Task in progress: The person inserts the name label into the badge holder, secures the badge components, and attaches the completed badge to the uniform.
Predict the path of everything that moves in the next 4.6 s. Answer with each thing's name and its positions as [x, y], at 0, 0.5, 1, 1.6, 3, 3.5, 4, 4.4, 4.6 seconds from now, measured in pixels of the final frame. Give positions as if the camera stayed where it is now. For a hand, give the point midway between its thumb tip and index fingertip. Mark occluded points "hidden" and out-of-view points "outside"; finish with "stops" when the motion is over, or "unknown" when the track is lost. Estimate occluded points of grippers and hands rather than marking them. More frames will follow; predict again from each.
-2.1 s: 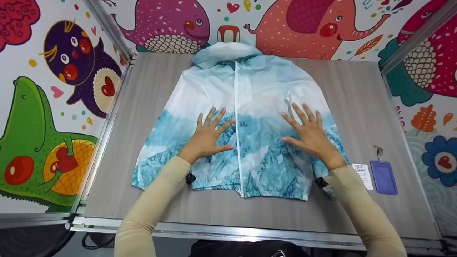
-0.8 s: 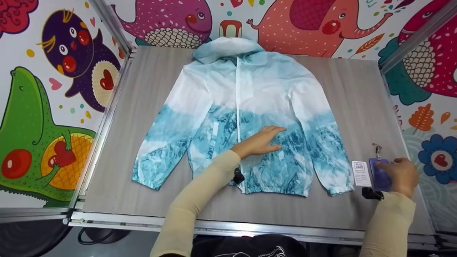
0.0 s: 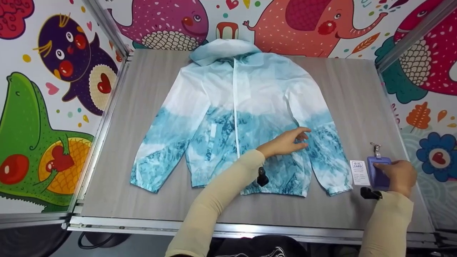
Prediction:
purple badge holder frame: [379, 173] [383, 171] [376, 155] [336, 135] [288, 127] [280, 129] stops
purple badge holder back plate: [379, 174] [383, 172] [376, 156] [336, 137] [288, 128] [280, 130] stops
metal badge clip: [376, 149] [376, 149] [374, 132] [337, 110] [290, 99] [285, 101] stops
left hand: [310, 141] [316, 141] [322, 144] [307, 143] [275, 143] [267, 144] stops
right hand: [386, 169] [395, 165] [384, 142] [346, 125] [298, 116] [282, 115] stops

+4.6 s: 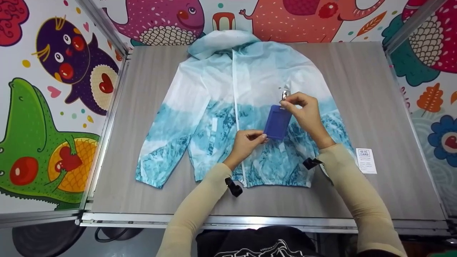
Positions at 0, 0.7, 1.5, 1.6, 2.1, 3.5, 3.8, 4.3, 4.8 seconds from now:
purple badge holder frame: [277, 123] [274, 124] [273, 127] [273, 126] [273, 124] [270, 125] [268, 125] stops
purple badge holder back plate: [277, 124] [274, 125] [273, 127] [273, 128] [273, 124] [269, 127] stops
metal badge clip: [285, 94] [274, 97] [280, 100] [279, 99] [280, 99] [271, 117] [267, 117] [273, 99] [273, 102]
left hand: [267, 138] [265, 131] [265, 133] [265, 133] [265, 130] [260, 129] [260, 129] [259, 131] [260, 127]
right hand: [282, 107] [275, 108] [276, 112] [277, 111] [278, 107] [272, 114] [270, 113] [270, 110] [269, 109]

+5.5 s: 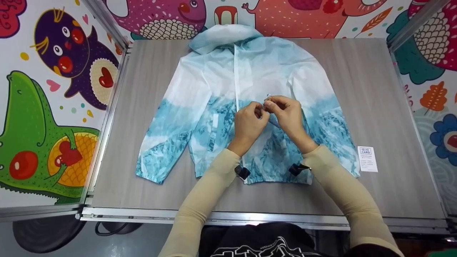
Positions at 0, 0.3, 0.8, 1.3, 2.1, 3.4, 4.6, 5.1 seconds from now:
purple badge holder frame: [273, 119] [273, 117] [271, 118] [268, 121] [257, 122] [262, 116] [261, 116] [266, 115]
purple badge holder back plate: [273, 119] [273, 117] [271, 118] [268, 121] [257, 124] [262, 118] [261, 117] [266, 115]
metal badge clip: [268, 99] [272, 94] [274, 99] [274, 99] [281, 120] hidden hidden hidden
left hand: [263, 113] [264, 111] [264, 114] [264, 115] [252, 109] [255, 107] [256, 110] [256, 115]
right hand: [266, 104] [270, 101] [273, 98] [277, 97] [281, 118] [269, 120] [267, 119] [270, 113]

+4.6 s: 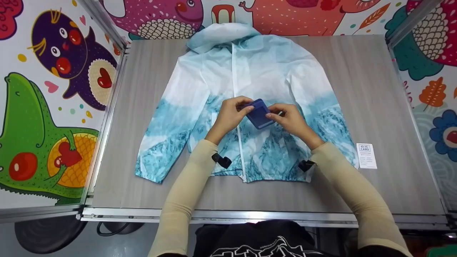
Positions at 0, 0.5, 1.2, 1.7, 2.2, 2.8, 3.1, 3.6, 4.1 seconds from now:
purple badge holder frame: [259, 114] [264, 113] [263, 119] [262, 121] [261, 116] [267, 114] [282, 109] [284, 104] [286, 105]
purple badge holder back plate: [259, 115] [264, 113] [263, 120] [260, 122] [256, 117] [248, 116] [238, 118] [268, 132] [269, 138]
left hand: [254, 108] [254, 114] [251, 123] [248, 122] [245, 116] [233, 116] [225, 118] [256, 130] [256, 134]
right hand: [265, 117] [269, 111] [266, 123] [266, 125] [267, 120] [272, 118] [286, 114] [290, 109] [292, 110]

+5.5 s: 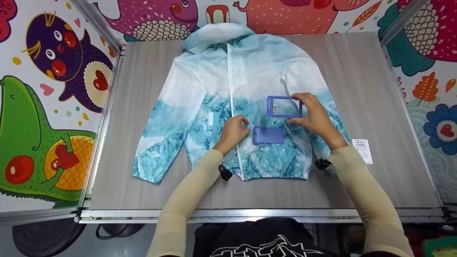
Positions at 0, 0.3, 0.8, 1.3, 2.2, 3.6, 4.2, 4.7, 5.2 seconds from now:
purple badge holder frame: [284, 107] [293, 107] [304, 102] [301, 96] [325, 96] [367, 97] [364, 97] [362, 97] [342, 99]
white printed name label: [363, 151] [363, 151] [363, 151] [363, 151] [363, 151] [363, 151] [373, 152] [358, 137] [316, 115]
left hand: [249, 130] [250, 130] [266, 133] [277, 140] [283, 136] [367, 162] [369, 163] [361, 136] [315, 115]
right hand: [290, 111] [299, 112] [309, 107] [306, 100] [333, 100] [373, 102] [370, 101] [369, 101] [349, 103]

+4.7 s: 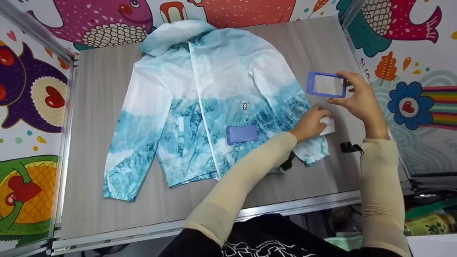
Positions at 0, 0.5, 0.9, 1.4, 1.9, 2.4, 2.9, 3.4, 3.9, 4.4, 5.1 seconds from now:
purple badge holder frame: [326, 85] [308, 90] [284, 97] [266, 102] [255, 105] [251, 107] [247, 108] [246, 107] [244, 108] [238, 110] [250, 104]
white printed name label: [327, 126] [284, 109] [247, 108] [228, 105] [228, 107] [229, 108] [233, 109] [232, 109] [234, 108] [239, 109] [251, 103]
left hand: [330, 123] [284, 108] [244, 107] [222, 109] [221, 112] [222, 114] [225, 114] [224, 113] [226, 110] [231, 111] [226, 115]
right hand: [333, 88] [315, 93] [291, 100] [273, 105] [262, 108] [258, 110] [252, 111] [251, 111] [248, 112] [245, 112] [256, 107]

